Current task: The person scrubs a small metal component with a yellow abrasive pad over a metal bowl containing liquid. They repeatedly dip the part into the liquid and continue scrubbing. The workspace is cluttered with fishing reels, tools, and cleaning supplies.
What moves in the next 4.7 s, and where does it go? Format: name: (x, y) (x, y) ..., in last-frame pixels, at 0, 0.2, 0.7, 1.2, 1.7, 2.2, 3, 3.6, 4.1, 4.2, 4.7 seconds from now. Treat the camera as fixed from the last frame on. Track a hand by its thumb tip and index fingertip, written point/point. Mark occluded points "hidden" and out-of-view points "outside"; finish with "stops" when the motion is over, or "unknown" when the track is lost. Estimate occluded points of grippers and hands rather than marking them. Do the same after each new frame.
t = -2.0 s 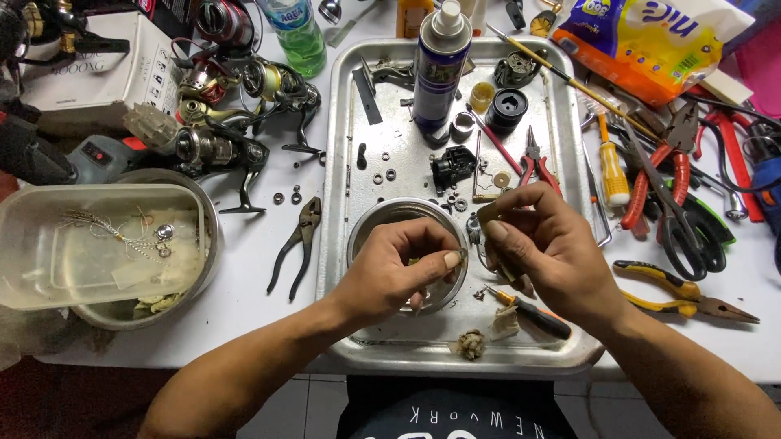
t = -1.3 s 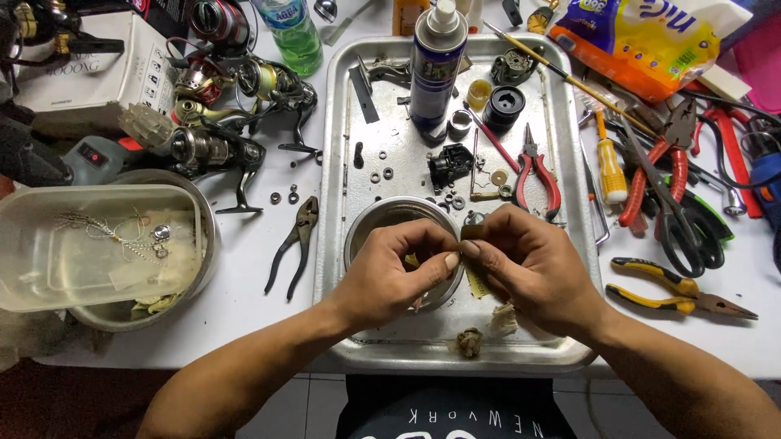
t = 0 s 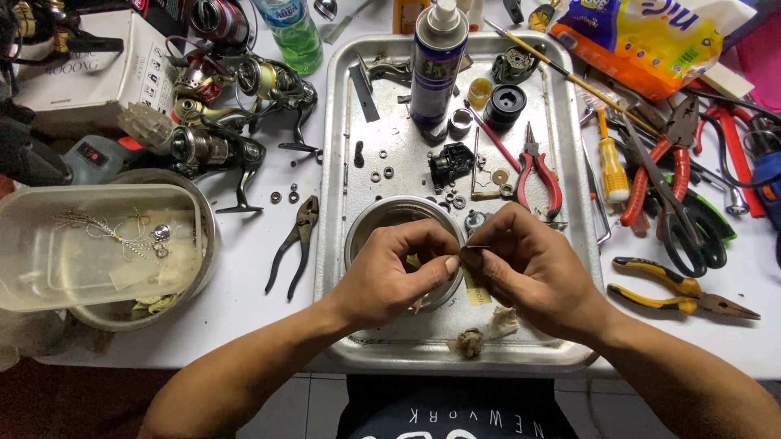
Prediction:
left hand: (454, 257)/(464, 251) (456, 258)/(465, 254) (455, 263)/(463, 259) (452, 261)/(463, 257) (454, 261)/(464, 254) (461, 272)/(471, 268) (462, 267)/(470, 263) stops

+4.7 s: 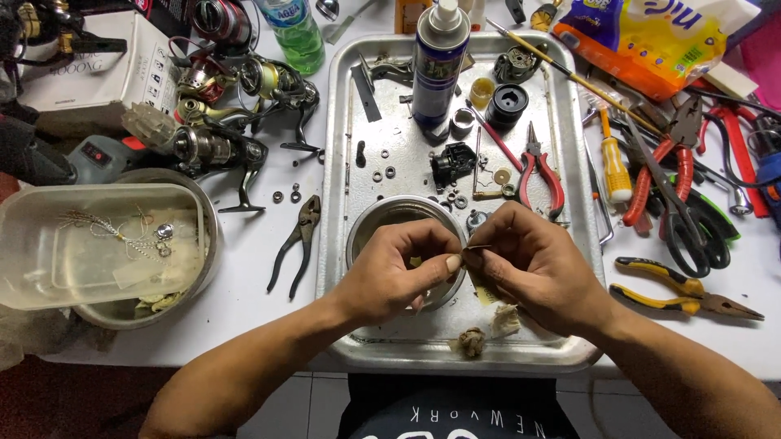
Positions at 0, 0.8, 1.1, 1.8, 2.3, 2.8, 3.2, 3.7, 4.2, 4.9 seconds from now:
yellow-backed abrasive strip: (481, 276) (481, 276) (483, 276) (481, 277) (498, 272) (482, 277) (494, 277) (491, 277) (491, 276) (505, 254)
left hand: (458, 266)/(466, 263) (456, 266)/(467, 262) (458, 268)/(468, 264) (459, 269)/(469, 265) (456, 262)/(465, 259) (459, 268)/(466, 262) (456, 264)/(464, 261) (457, 264)/(468, 260) (457, 268)/(468, 264) (441, 256)/(441, 249)
right hand: (474, 254)/(468, 242) (474, 255)/(469, 242) (478, 254)/(471, 241) (474, 255)/(471, 241) (490, 245)/(488, 231) (475, 253)/(469, 241) (485, 250)/(481, 234) (483, 250)/(476, 234) (485, 250)/(477, 235) (499, 222)/(494, 209)

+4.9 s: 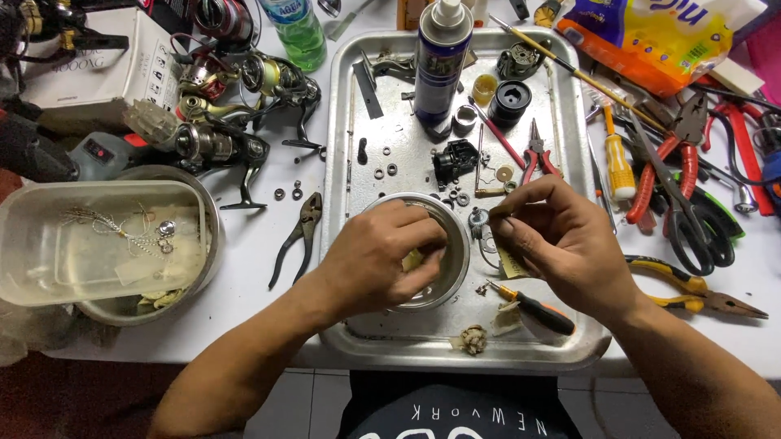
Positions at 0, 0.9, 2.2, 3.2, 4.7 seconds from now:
yellow-backed abrasive strip: (508, 251) (504, 253) (513, 247) (486, 272) (479, 269)
left hand: (443, 253)/(443, 246) (426, 247)/(420, 243) (433, 257)/(432, 251) (457, 256)/(462, 254) (457, 261)/(464, 255)
right hand: (501, 219)/(497, 206) (493, 232)/(488, 217) (505, 223)/(500, 205) (471, 249)/(469, 236) (470, 243)/(464, 230)

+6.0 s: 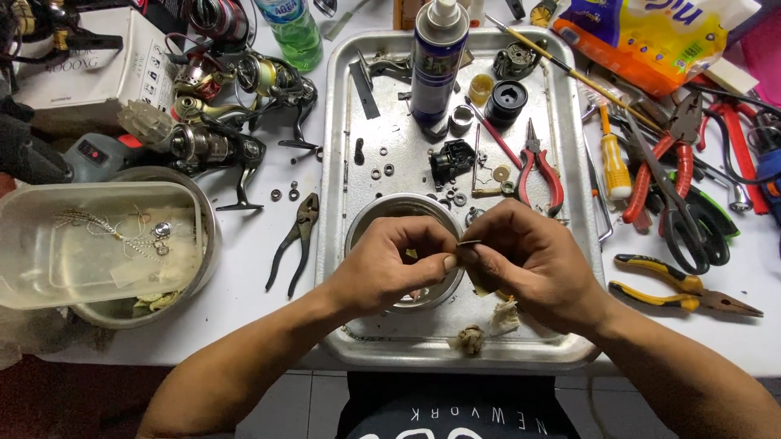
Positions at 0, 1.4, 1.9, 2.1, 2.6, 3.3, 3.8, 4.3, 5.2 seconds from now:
right hand: (471, 249)/(462, 236) (473, 242)/(465, 226) (470, 241)/(461, 229) (472, 241)/(463, 228) (473, 236)/(463, 221) (467, 246)/(460, 231) (476, 239)/(475, 225) (472, 242)/(466, 233) (469, 252)/(465, 249)

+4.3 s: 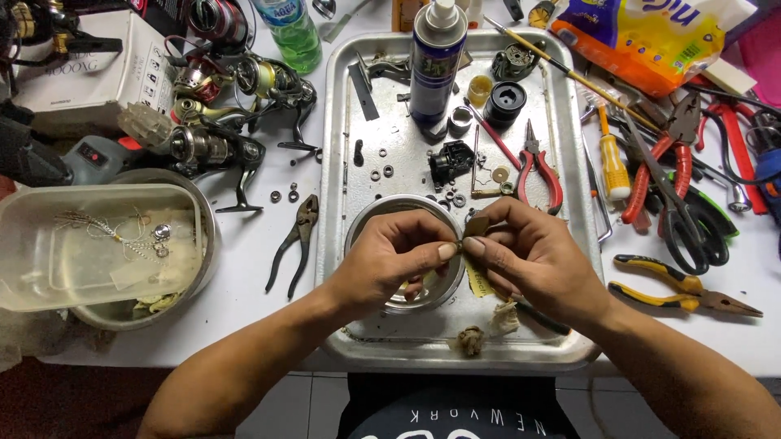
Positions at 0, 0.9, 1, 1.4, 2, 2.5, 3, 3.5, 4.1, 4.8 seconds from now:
yellow-backed abrasive strip: (477, 259) (479, 267) (481, 261) (475, 270) (474, 271) (474, 268) (479, 264) (471, 267) (473, 264) (505, 216)
right hand: (472, 244)/(466, 234) (469, 253)/(465, 250) (476, 244)/(467, 239) (466, 252)/(464, 237) (470, 252)/(467, 238) (473, 249)/(473, 234) (480, 241)/(477, 224) (469, 250)/(467, 233) (474, 246)/(471, 229) (511, 197)/(510, 183)

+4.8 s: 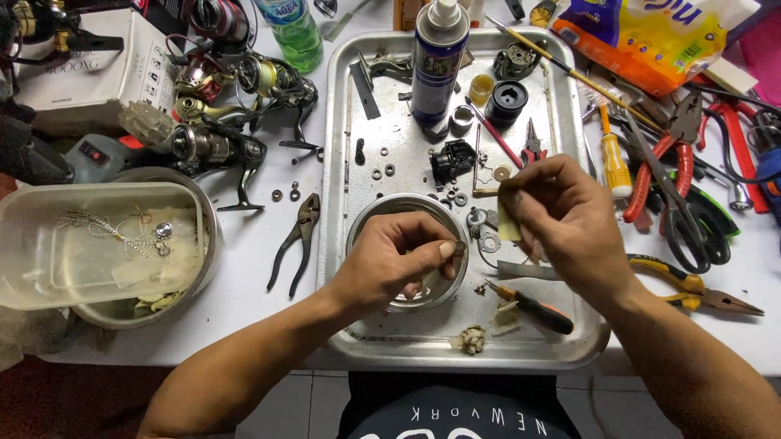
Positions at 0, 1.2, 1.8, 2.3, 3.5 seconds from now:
small metal ring component: (459, 246) (442, 264) hidden hidden hidden
stained white tissue scrap: (506, 317) (505, 271) (494, 242) (499, 234) (463, 248)
left hand: (450, 251)/(459, 252) (435, 266)/(437, 269) (438, 251)/(421, 250) (434, 256)/(427, 247) (451, 247)/(456, 242)
right hand: (513, 195)/(513, 181) (504, 275)/(506, 265) (501, 249)/(505, 238) (507, 237)/(513, 232) (467, 241)/(462, 239)

